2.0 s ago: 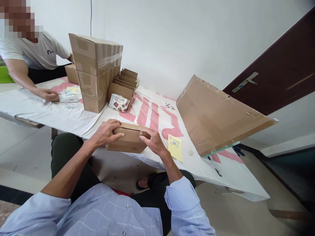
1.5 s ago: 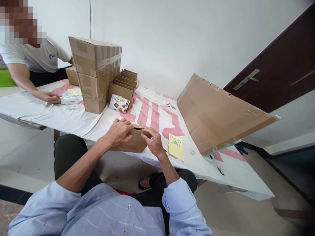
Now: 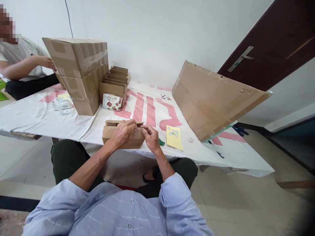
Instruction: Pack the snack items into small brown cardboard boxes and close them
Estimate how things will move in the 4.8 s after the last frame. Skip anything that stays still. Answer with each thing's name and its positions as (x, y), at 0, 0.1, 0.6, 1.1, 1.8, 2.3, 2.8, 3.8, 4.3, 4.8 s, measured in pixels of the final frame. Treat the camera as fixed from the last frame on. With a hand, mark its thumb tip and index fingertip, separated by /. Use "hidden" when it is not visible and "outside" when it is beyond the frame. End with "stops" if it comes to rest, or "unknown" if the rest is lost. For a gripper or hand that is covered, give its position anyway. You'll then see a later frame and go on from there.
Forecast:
small brown cardboard box: (124, 136) (124, 136) (124, 135) (123, 135) (122, 136) (122, 138) (121, 142) (119, 144) stops
strip of clear tape: hidden hidden hidden hidden (133, 141) (126, 135) (121, 130) (132, 131) (134, 131) (135, 131)
left hand: (136, 128)/(136, 132) (136, 128)/(136, 132) (136, 130)/(136, 129) (134, 130)/(134, 133) (131, 143)/(133, 146) (125, 136)/(125, 139) (123, 127)/(121, 129) (132, 131)/(129, 132) stops
right hand: (142, 128)/(139, 128) (142, 128)/(139, 128) (142, 128)/(139, 128) (142, 128)/(139, 128) (141, 131)/(139, 131) (143, 130)/(140, 137) (137, 135)/(141, 141) (137, 134)/(136, 132) stops

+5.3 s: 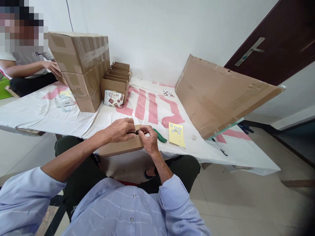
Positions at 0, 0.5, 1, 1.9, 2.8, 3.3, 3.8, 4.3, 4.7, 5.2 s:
small brown cardboard box: (121, 142) (121, 142) (120, 144) (120, 128) stops
strip of clear tape: (135, 125) (133, 122) (131, 119) (133, 125) (154, 142) (200, 139) hidden hidden hidden hidden
left hand: (134, 133)/(132, 135) (133, 129)/(132, 134) (130, 119)/(127, 122) (130, 121)/(128, 125) (153, 142)/(150, 141) (143, 153)/(139, 151) (144, 154)/(141, 153) (144, 158)/(141, 155) (144, 158)/(140, 156) (144, 159)/(140, 158)
right hand: (139, 131)/(139, 130) (139, 131)/(138, 130) (139, 134)/(138, 134) (139, 123)/(137, 122) (160, 138)/(158, 139) (200, 138)/(195, 137) (196, 138)/(192, 137) (190, 139)/(188, 139) (192, 138)/(189, 138) (189, 137)/(190, 137)

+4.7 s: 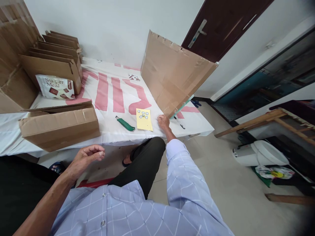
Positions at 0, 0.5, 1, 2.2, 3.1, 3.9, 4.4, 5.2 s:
small brown cardboard box: (61, 126) (61, 126) (61, 126) (61, 126) (61, 125) (64, 121) (70, 124) (79, 132)
red snack bag: hidden hidden hidden hidden hidden (65, 124) (65, 124) (73, 130)
left hand: (106, 153)/(104, 151) (106, 154)/(105, 154) (108, 155)/(106, 155) (95, 153)/(94, 152) (29, 120)/(45, 119) (52, 114)/(57, 106) (57, 127)/(41, 109) (68, 140)/(46, 122)
right hand: (158, 118)/(156, 119) (156, 118)/(157, 118) (157, 118)/(157, 117) (161, 116)/(161, 114) (90, 116)/(92, 114) (81, 129)/(83, 123) (94, 125)/(99, 111) (93, 133)/(88, 122)

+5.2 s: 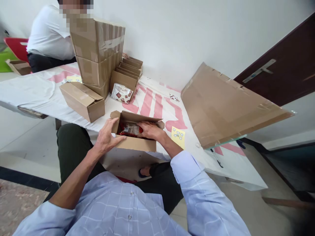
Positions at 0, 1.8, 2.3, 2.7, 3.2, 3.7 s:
small brown cardboard box: (135, 132) (138, 106) (142, 105) stops
red snack bag: (132, 130) (155, 117) (139, 137) (138, 125) (136, 127) (136, 128)
left hand: (126, 135)/(120, 119) (129, 114)/(129, 95) (133, 133)/(132, 131) (130, 124)/(128, 123) (128, 127)/(127, 125) (129, 126)/(128, 124)
right hand: (138, 136)/(136, 126) (157, 118)/(153, 117) (146, 127)/(141, 134) (146, 129)/(144, 126) (144, 130)/(142, 129) (145, 130)/(142, 128)

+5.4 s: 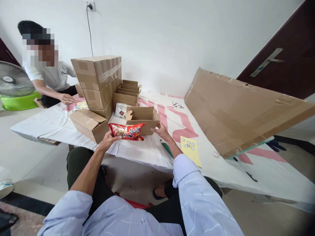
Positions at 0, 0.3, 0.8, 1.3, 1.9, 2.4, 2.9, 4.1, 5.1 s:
small brown cardboard box: hidden (150, 123) (140, 121) (130, 118) (128, 113) (127, 108) (125, 103) stops
red snack bag: (127, 132) (138, 134) (136, 133) (123, 131) (125, 126) (124, 128) hidden (126, 111) (126, 112)
left hand: (123, 138)/(121, 132) (132, 138)/(131, 132) (131, 137)/(129, 132) (120, 137)/(116, 133) (120, 130)/(116, 128) (127, 133)/(121, 130) unknown

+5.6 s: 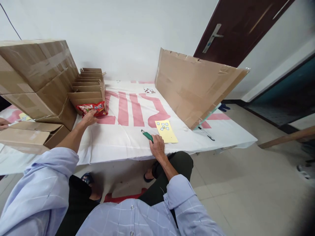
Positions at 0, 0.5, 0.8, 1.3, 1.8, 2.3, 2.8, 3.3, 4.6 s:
right hand: (151, 140)/(150, 136) (161, 133)/(161, 125) (162, 131)/(163, 124) (163, 132)/(163, 126) (160, 136)/(162, 133) (159, 137)/(160, 134) (161, 139)/(166, 134) (162, 137)/(165, 133) (155, 140)/(157, 138)

